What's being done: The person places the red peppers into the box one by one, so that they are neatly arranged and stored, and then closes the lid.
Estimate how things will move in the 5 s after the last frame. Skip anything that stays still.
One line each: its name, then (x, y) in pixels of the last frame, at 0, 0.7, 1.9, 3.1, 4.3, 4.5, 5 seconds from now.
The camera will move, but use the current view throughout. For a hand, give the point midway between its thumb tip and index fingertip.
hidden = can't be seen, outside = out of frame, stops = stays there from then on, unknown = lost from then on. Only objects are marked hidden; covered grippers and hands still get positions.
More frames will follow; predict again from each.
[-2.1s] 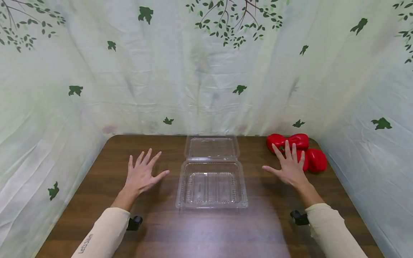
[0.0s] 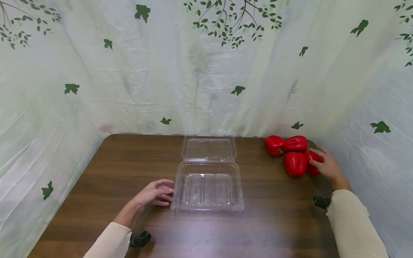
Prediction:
red bell pepper: (314, 162) (315, 163) (317, 171) (317, 174) (323, 169) (324, 168) (320, 160)
right hand: (304, 155) (306, 155) (313, 161) (314, 165) (322, 168) (323, 167) (318, 159)

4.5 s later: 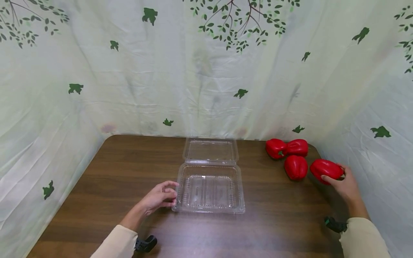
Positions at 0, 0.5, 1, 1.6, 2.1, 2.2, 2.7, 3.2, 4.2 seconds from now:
red bell pepper: (327, 171) (322, 163) (299, 157) (269, 157) (252, 161) (248, 162) (232, 166) (223, 172) (202, 186)
right hand: (325, 170) (320, 162) (296, 156) (267, 155) (249, 158) (245, 159) (229, 163) (218, 169) (197, 183)

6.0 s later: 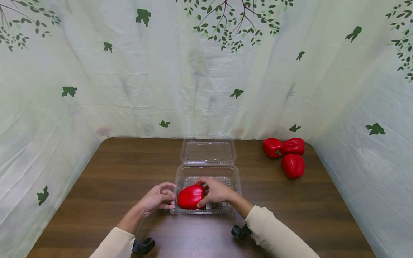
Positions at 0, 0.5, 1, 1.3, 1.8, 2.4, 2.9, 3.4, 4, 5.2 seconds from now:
right hand: (189, 195) (190, 196) (189, 196) (193, 191) (213, 168) (246, 153) (270, 151) (278, 158) (280, 161) (289, 167)

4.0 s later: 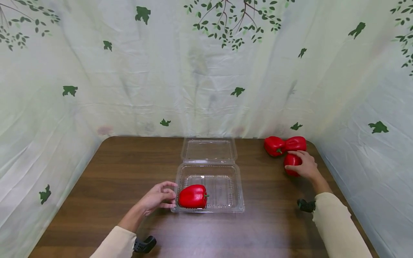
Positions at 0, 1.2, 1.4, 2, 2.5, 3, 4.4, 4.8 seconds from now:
red bell pepper: (294, 165) (294, 166) (294, 166) (291, 166) (285, 163) (272, 162) (232, 177) (226, 181)
right hand: (282, 159) (291, 165) (291, 165) (288, 164) (281, 161) (268, 161) (227, 173) (221, 178)

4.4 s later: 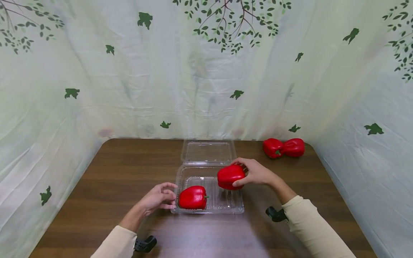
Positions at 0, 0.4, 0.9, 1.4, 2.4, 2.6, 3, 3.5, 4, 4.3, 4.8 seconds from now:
red bell pepper: (231, 177) (226, 182) (223, 187) (221, 192) (220, 197) stops
right hand: (226, 174) (221, 178) (217, 187) (215, 191) (214, 195) (216, 196) (217, 196) (215, 196) (217, 191) (225, 177) (254, 151)

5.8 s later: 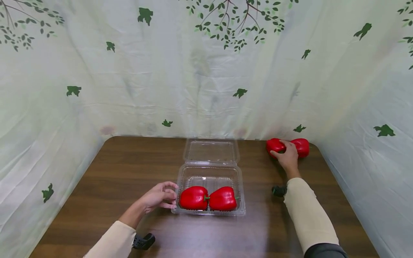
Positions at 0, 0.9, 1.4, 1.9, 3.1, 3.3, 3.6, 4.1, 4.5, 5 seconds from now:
red bell pepper: (276, 148) (274, 148) (265, 150) (250, 152) (218, 169) (215, 171) (211, 175) (204, 176) (201, 177) (198, 177)
right hand: (271, 146) (270, 148) (262, 148) (249, 150) (218, 165) (215, 166) (210, 170) (203, 172) (199, 173) (196, 173)

